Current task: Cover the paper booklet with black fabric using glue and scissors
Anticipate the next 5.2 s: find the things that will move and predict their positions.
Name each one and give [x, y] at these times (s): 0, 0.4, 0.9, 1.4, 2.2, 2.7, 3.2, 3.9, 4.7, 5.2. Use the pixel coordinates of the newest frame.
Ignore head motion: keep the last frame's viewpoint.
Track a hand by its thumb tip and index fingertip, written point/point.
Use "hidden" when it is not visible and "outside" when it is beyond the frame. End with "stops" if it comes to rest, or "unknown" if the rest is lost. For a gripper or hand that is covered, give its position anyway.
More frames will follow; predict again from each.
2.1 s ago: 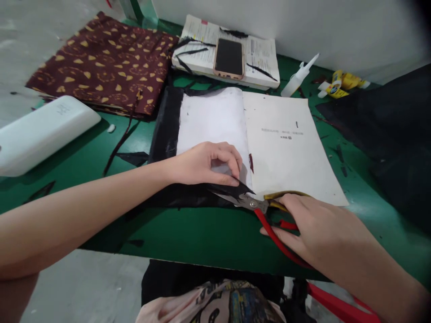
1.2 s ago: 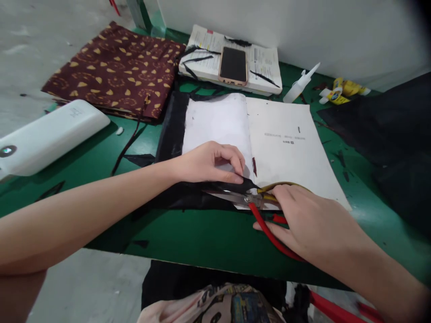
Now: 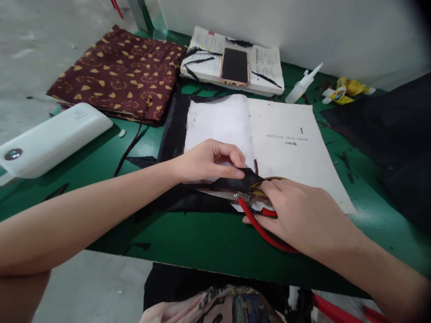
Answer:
scissors with red and yellow handles: [238, 196] [234, 195] [235, 195] [232, 193] [230, 190] [261, 193] [317, 156] [326, 154] [328, 155] [345, 147]
small black fabric scrap: [242, 180] [241, 175] [242, 170] [242, 168] [239, 153] [235, 140] [242, 146] [155, 81] [162, 108] [162, 108]
left hand: [243, 179]/[240, 174] [244, 175]/[237, 171] [243, 169]/[239, 165] [243, 167]/[238, 165] [242, 153]/[233, 152] [236, 138]/[232, 141] [240, 144]/[239, 138] [165, 97]/[165, 88] [192, 165]/[191, 150] [236, 215]/[251, 192]
right hand: [250, 210]/[264, 198] [248, 211]/[259, 198] [254, 208]/[263, 200] [245, 207]/[261, 197] [252, 200]/[262, 194] [281, 203]/[296, 205] [315, 174]/[329, 180] [323, 173]/[334, 174] [328, 169]/[336, 170] [332, 165]/[334, 163]

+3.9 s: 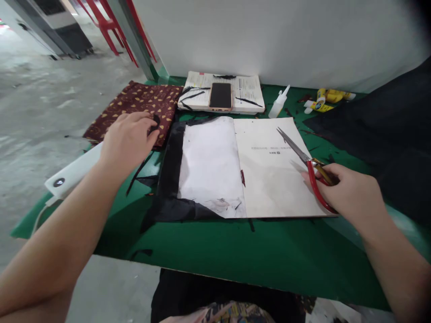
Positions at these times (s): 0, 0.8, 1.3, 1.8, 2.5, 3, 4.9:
scissors with red and yellow handles: [306, 160] [309, 160] [323, 151] [343, 144] [387, 139] [341, 137] [273, 170]
open booklet with black fabric cover: [239, 162] [239, 162] [239, 162] [239, 163] [261, 155] [263, 155] [263, 151]
small black fabric scrap: [156, 120] [161, 138] stops
left hand: [162, 131]/[163, 124] [186, 180]/[185, 167] [224, 220]/[236, 199] [225, 215]/[238, 201] [256, 203]/[261, 189] [208, 160]/[200, 157] [219, 190]/[233, 182]
right hand: [305, 178]/[318, 178] [310, 173]/[320, 174] [314, 169]/[319, 167] [314, 168]/[320, 163] [342, 157]/[365, 161] [325, 158]/[338, 149] [275, 192]/[281, 179]

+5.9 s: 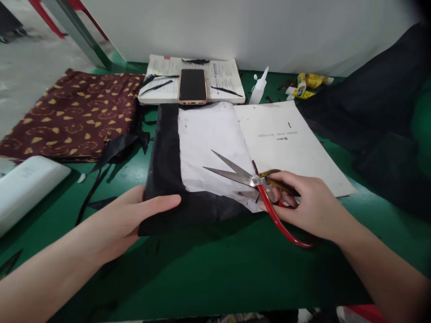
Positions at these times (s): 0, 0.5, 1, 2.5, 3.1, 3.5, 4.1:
scissors with red and yellow handles: [256, 180] [259, 186] [259, 204] [260, 183] [257, 194] [245, 199] [235, 193]
open booklet with black fabric cover: [245, 151] [247, 152] [246, 149] [245, 149] [246, 150] [243, 152] [236, 152]
right hand: [264, 205]/[266, 190] [265, 207]/[268, 195] [267, 224]/[277, 211] [268, 205]/[273, 194] [260, 212]/[272, 199] [253, 213]/[261, 195] [246, 192]/[246, 179]

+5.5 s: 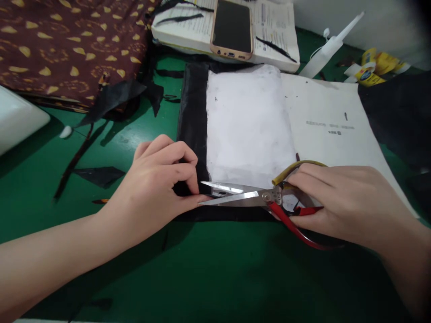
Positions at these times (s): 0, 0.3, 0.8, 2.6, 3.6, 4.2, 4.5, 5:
scissors with red and yellow handles: [267, 196] [269, 198] [272, 190] [305, 162] [282, 191] [276, 195] stops
open booklet with black fabric cover: [292, 137] [292, 139] [292, 139] [308, 141] [303, 138] [300, 134] stops
left hand: [209, 188]/[188, 196] [209, 192]/[193, 190] [208, 195]/[193, 190] [175, 174]/[208, 170] [208, 207]/[212, 171] [210, 199]/[210, 171] [210, 200]/[212, 167] [208, 200]/[210, 166]
right hand: [283, 203]/[288, 187] [289, 206]/[290, 189] [285, 202]/[296, 192] [295, 191]/[324, 189] [290, 217]/[303, 195] [287, 213]/[302, 196] [288, 211]/[302, 197] [289, 211]/[297, 196]

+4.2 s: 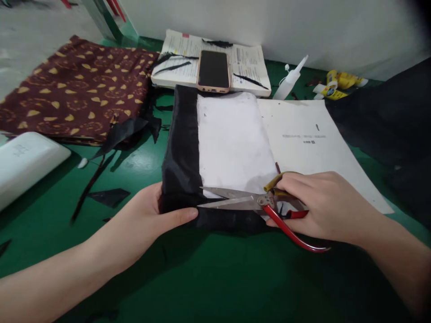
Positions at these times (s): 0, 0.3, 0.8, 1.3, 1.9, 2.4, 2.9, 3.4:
scissors with red and yellow handles: [261, 202] [260, 203] [260, 203] [260, 203] [261, 203] [261, 203] [261, 203] [278, 179]
right hand: [270, 216]/[283, 201] [271, 215]/[282, 202] [271, 215]/[278, 201] [270, 217]/[276, 201] [270, 222]/[278, 206] [270, 222]/[282, 206] [271, 219]/[288, 209] [275, 202]/[297, 195]

